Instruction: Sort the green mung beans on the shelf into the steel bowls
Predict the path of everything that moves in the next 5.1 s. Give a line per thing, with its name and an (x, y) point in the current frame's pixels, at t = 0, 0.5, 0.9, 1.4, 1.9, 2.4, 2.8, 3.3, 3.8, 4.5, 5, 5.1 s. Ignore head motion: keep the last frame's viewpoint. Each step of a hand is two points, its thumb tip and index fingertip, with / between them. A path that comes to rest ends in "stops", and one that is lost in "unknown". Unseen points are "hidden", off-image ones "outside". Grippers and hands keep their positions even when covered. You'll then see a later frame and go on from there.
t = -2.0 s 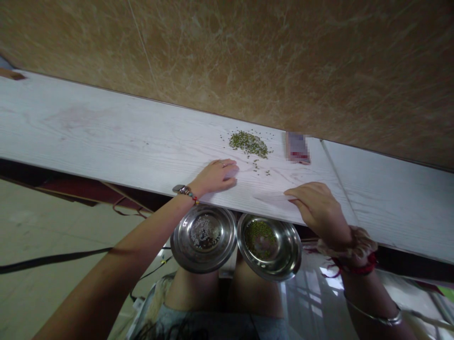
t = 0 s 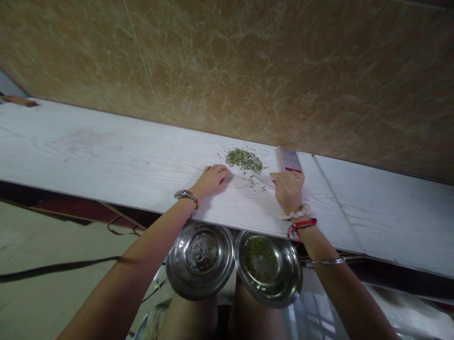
translucent plastic scraper card: (266, 179) (263, 185) (266, 192) (268, 197) (277, 198) (276, 208) (276, 209) (273, 206) (274, 204) (271, 203) (269, 197) (268, 194)
left hand: (224, 179)/(230, 176) (225, 181)/(230, 177) (224, 180)/(229, 175) (224, 181)/(229, 175) (228, 186)/(232, 181) (229, 189)/(235, 184) stops
right hand: (275, 179)/(267, 177) (278, 185)/(268, 186) (281, 191)/(272, 192) (281, 195)/(273, 195) (291, 200)/(284, 200) (292, 210)/(284, 210) (291, 209)/(283, 210) (291, 208)/(281, 208) (289, 207)/(280, 203) (286, 206)/(277, 202) (283, 199)/(275, 195) (281, 198)/(274, 194)

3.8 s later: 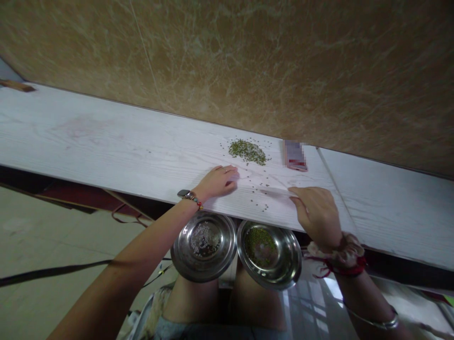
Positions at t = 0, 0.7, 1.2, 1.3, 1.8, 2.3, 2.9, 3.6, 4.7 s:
translucent plastic scraper card: (277, 194) (274, 193) (272, 187) (272, 184) (273, 180) (266, 174) (264, 169) (261, 164) (246, 158)
left hand: (233, 183)/(238, 179) (233, 183)/(238, 178) (233, 183)/(238, 178) (233, 182)/(236, 178) (232, 182)/(237, 175) (232, 182)/(236, 175) (229, 178)/(233, 171) (229, 178)/(232, 171) (222, 171)/(224, 169)
right hand: (293, 197)/(284, 194) (290, 196)/(281, 193) (287, 189)/(279, 186) (285, 188)/(278, 184) (283, 181)/(278, 179) (275, 176)/(271, 176) (272, 172)/(268, 171) (269, 168)/(266, 169) (256, 159)/(250, 156)

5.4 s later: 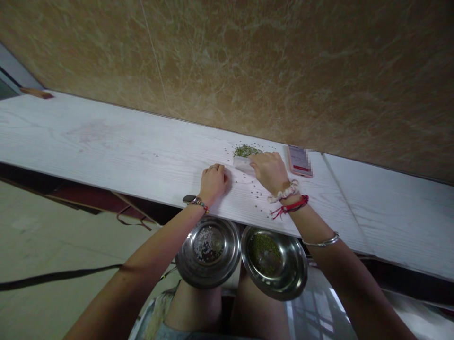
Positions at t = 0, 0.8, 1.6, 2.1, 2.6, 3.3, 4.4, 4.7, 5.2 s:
translucent plastic scraper card: (244, 165) (246, 180) (253, 193) (260, 204) (269, 218) (287, 207) (299, 184) (289, 181) (294, 186)
left hand: (224, 175)/(224, 173) (213, 175)/(217, 165) (218, 173)/(221, 170) (222, 175)/(224, 173) (222, 175)/(224, 173) (223, 176)/(225, 173) (245, 197)/(252, 185) stops
right hand: (252, 165)/(247, 163) (257, 174)/(248, 175) (267, 186)/(255, 187) (274, 199)/(264, 200) (285, 215)/(274, 216) (306, 209)/(294, 206) (300, 194)/(302, 180) (296, 186)/(290, 180) (306, 184)/(298, 182)

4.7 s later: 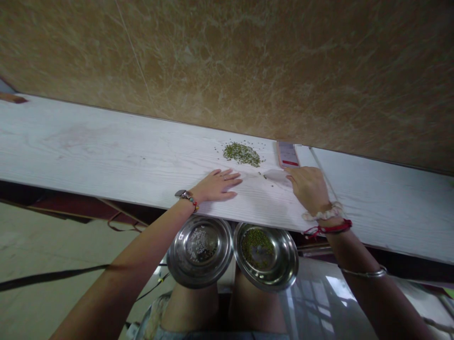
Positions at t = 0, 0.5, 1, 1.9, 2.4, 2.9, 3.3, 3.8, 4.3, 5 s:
translucent plastic scraper card: (277, 176) (281, 180) (281, 184) (284, 187) (284, 189) (280, 194) (278, 185) (269, 182) (274, 203) (277, 223)
left hand: (235, 195)/(241, 182) (235, 195)/(241, 182) (235, 195)/(241, 182) (236, 195)/(241, 183) (236, 195)/(241, 183) (235, 196)/(241, 183) (236, 195)/(240, 182) (236, 195)/(240, 183) (235, 195)/(240, 182) (235, 197)/(242, 192)
right hand: (284, 180)/(278, 175) (292, 178)/(286, 176) (293, 181)/(286, 180) (296, 187)/(289, 185) (297, 189)/(289, 188) (293, 195)/(286, 192) (290, 186)/(284, 184) (278, 182)/(273, 181) (292, 198)/(284, 201) (299, 227)/(291, 230)

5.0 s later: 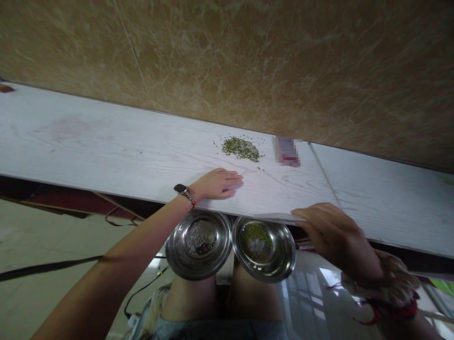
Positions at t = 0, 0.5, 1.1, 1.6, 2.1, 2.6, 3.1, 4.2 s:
translucent plastic scraper card: (277, 216) (283, 171) (280, 173) (276, 172) (275, 172) (274, 171) (271, 172) (267, 176)
right hand: (299, 220)/(290, 224) (294, 173)/(287, 171) (291, 174)/(285, 173) (289, 173)/(282, 173) (286, 173)/(279, 172) (283, 176)/(277, 170) (280, 175)/(273, 170) (278, 177)/(272, 175)

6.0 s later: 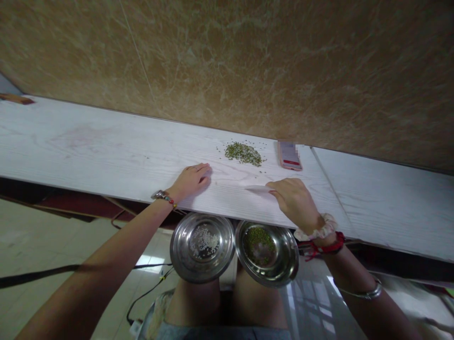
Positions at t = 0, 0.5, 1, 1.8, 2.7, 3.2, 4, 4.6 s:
translucent plastic scraper card: (260, 190) (280, 187) (245, 193) (253, 194) (266, 205) (264, 199) stops
left hand: (208, 177)/(211, 170) (202, 187)/(206, 177) (190, 184)/(193, 174) (190, 185)/(193, 175) (205, 217)/(218, 199) (205, 214)/(214, 194) (200, 216)/(212, 197) (207, 249)/(223, 237)
right hand: (270, 189)/(262, 188) (288, 189)/(282, 186) (252, 195)/(247, 195) (247, 194)/(243, 196) (284, 209)/(274, 206) (266, 227)/(259, 218) (251, 293)/(240, 270) (239, 278)/(236, 260)

